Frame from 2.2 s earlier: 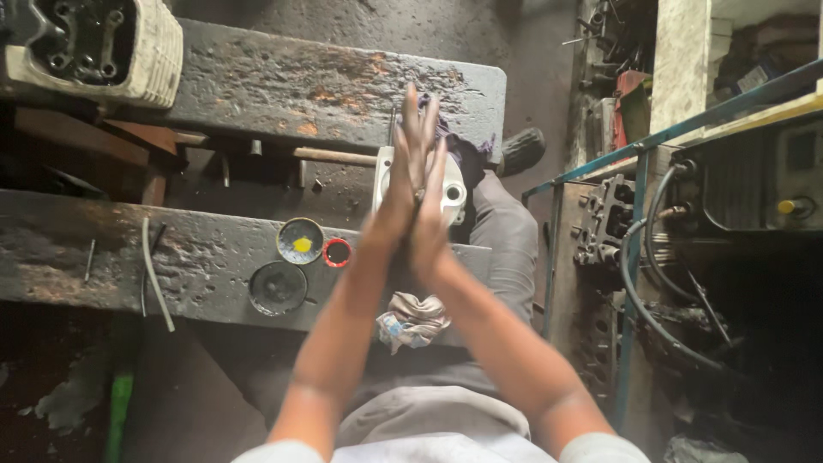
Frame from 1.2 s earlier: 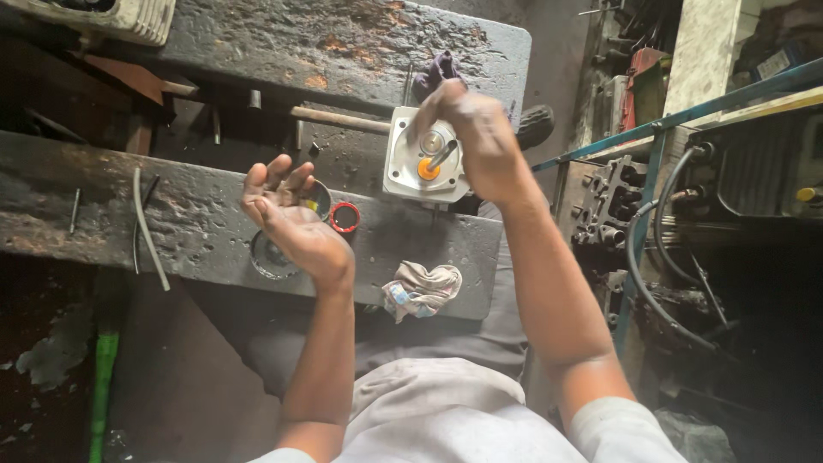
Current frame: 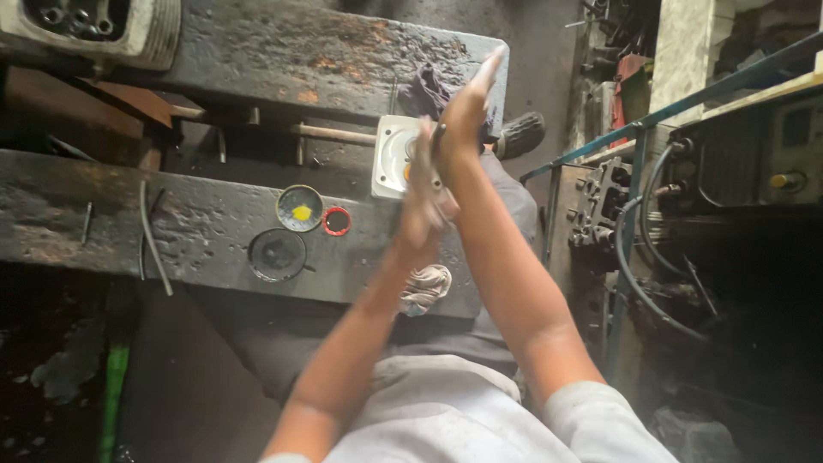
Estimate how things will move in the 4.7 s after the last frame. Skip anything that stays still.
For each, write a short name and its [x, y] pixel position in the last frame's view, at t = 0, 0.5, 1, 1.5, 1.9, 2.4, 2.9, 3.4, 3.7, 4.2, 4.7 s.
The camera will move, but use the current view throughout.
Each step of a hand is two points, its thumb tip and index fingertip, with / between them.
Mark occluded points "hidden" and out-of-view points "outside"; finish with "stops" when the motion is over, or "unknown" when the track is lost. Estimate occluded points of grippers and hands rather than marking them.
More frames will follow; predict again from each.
valve lapping stick with orange suction cup: [435, 139] [439, 153] [422, 161] [428, 164] [430, 159] [428, 158] [434, 156] [438, 156] [431, 151] [427, 140] [422, 154]
left hand: [406, 169]/[409, 97] [465, 236]/[429, 171] [326, 258]/[301, 218] [333, 250]/[314, 213] [331, 246]/[315, 211] [399, 209]/[397, 160] [403, 207]/[404, 164] [393, 207]/[404, 164] [387, 210]/[396, 167] [400, 248]/[403, 216] [429, 294]/[428, 282]
right hand: [487, 66]/[491, 47] [497, 58]/[505, 38] [426, 161]/[428, 130] [435, 164]/[441, 122] [431, 162]/[439, 122] [433, 159]/[439, 111] [440, 145]/[449, 120] [450, 150]/[446, 134] [431, 151]/[431, 138] [424, 149]/[422, 138] [428, 96]/[437, 134]

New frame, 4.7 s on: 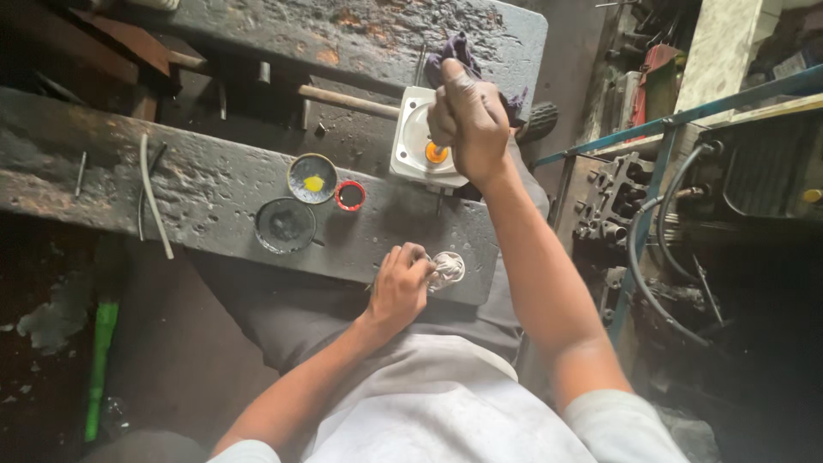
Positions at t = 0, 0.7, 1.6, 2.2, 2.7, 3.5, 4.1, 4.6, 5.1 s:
valve lapping stick with orange suction cup: [445, 132] [465, 116] [450, 113] [442, 136] [447, 141] [450, 118] [411, 163] [434, 134] [461, 117]
left hand: [431, 278]/[431, 266] [434, 131]/[449, 55] [444, 144]/[444, 69] [317, 188]/[329, 147] [294, 145]/[316, 116] [447, 160]/[447, 101] [395, 69]/[426, 37] [320, 204]/[328, 176] [416, 113]/[435, 69]
right hand: [459, 70]/[463, 113] [507, 54]/[485, 47] [501, 52]/[500, 30] [489, 43]/[460, 51] [470, 51]/[481, 108] [502, 55]/[484, 40] [450, 118]/[446, 83] [459, 79]/[441, 115] [516, 41]/[457, 40]

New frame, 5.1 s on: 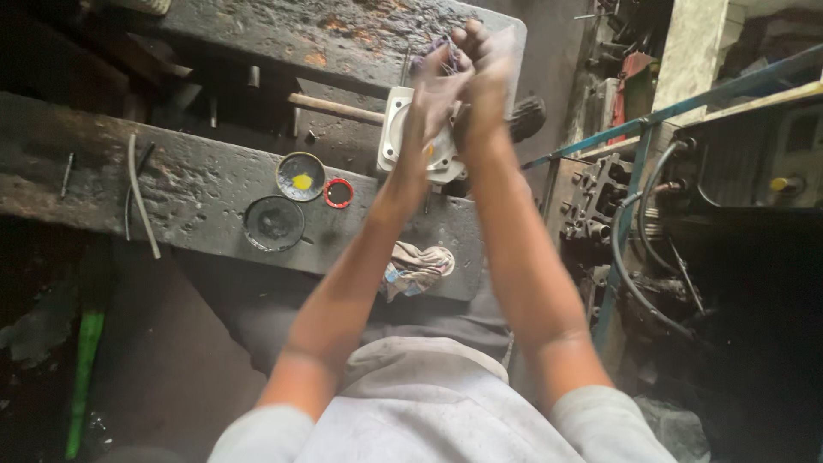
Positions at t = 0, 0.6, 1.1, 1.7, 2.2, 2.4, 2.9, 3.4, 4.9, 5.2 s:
valve lapping stick with orange suction cup: [453, 113] [418, 166] [426, 131] [437, 130] [438, 131] [438, 132] [434, 128] [429, 126] [433, 132] [430, 136]
left hand: [407, 109]/[426, 67] [435, 65]/[427, 11] [289, 172]/[300, 144] [404, 142]/[426, 107] [428, 84]/[440, 46] [420, 90]/[433, 52] [284, 163]/[289, 132] [262, 146]/[276, 115] [367, 221]/[344, 188] [311, 240]/[287, 193]
right hand: [504, 38]/[447, 39] [459, 116]/[448, 92] [437, 71]/[435, 126] [506, 37]/[471, 66] [473, 84]/[445, 60] [471, 84]/[457, 64] [448, 63]/[447, 97] [430, 56]/[436, 84] [463, 67]/[460, 94] [439, 77]/[450, 107]

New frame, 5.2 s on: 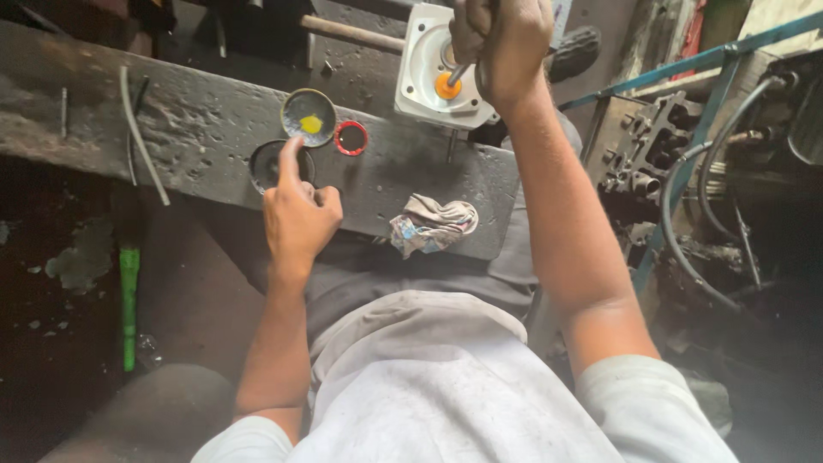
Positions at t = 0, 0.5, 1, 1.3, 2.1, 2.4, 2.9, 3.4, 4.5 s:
valve lapping stick with orange suction cup: [462, 68] [469, 66] [470, 65] [472, 63] [486, 48] [476, 45] [483, 42] [486, 42] [469, 54]
left hand: [322, 188]/[295, 134] [334, 175]/[319, 118] [335, 171]/[326, 118] [334, 163]/[329, 123] [435, 125]/[433, 67] [438, 127]/[436, 71] [439, 128]/[435, 66] [421, 166]/[419, 108] [432, 155]/[409, 126]
right hand: outside/[490, 31] outside/[510, 16] outside/[515, 12] outside/[516, 25] [496, 31]/[490, 16] [486, 55]/[481, 34] [487, 36]/[486, 16] [474, 41]/[472, 19] outside/[497, 10]

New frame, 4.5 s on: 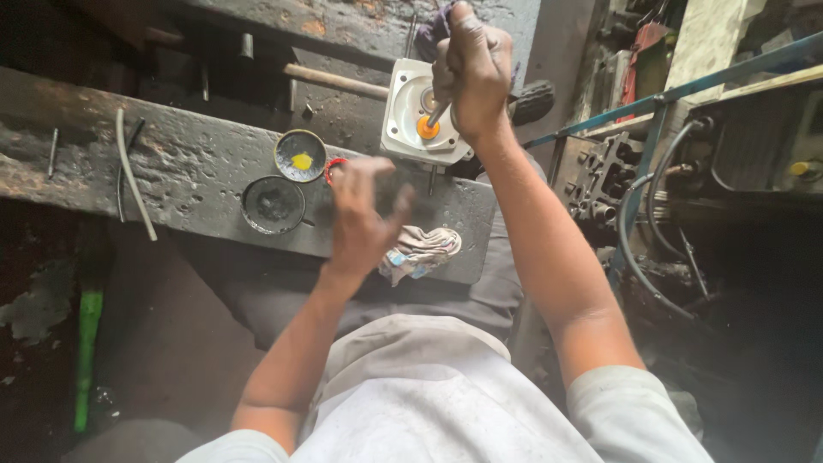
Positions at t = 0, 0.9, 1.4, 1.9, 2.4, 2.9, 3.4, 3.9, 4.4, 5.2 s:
valve lapping stick with orange suction cup: [440, 107] [413, 129] [450, 99] [447, 96] [439, 110] [448, 104] [431, 119] [414, 134] [441, 104] [455, 97]
left hand: [411, 192]/[390, 167] [416, 31]/outside [455, 127]/[441, 59] [441, 170]/[427, 101] [275, 149]/[283, 118] [401, 91]/[414, 57] [426, 48]/outside [408, 9]/outside [271, 162]/[283, 127] [418, 90]/[435, 34]
right hand: [467, 8]/[462, 72] [481, 69]/[462, 52] [502, 20]/[507, 5] [524, 9]/outside [474, 32]/[466, 78] [512, 26]/[463, 42] [466, 73]/[469, 51] [458, 93]/[456, 67] [472, 30]/[446, 66] [518, 16]/[495, 18]

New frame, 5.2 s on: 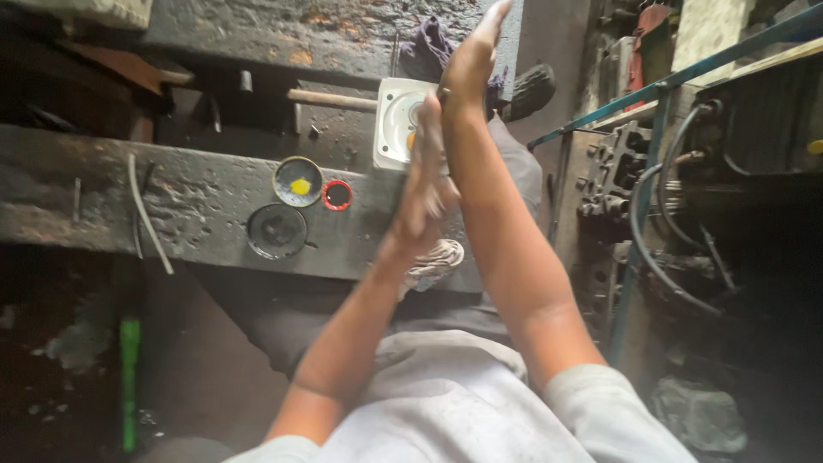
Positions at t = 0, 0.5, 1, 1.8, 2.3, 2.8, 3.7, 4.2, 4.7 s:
valve lapping stick with orange suction cup: [437, 103] [425, 84] [422, 99] [417, 123] [421, 115] [426, 105] [426, 122] stops
left hand: [392, 106]/[408, 43] [378, 89]/[395, 25] [357, 206]/[335, 150] [413, 79]/[421, 30] [411, 92]/[408, 28] [331, 218]/[298, 187] [310, 227]/[285, 176] [314, 225]/[297, 179] [312, 221]/[300, 180]
right hand: [495, 12]/[474, 14] [472, 23]/[494, 2] unknown

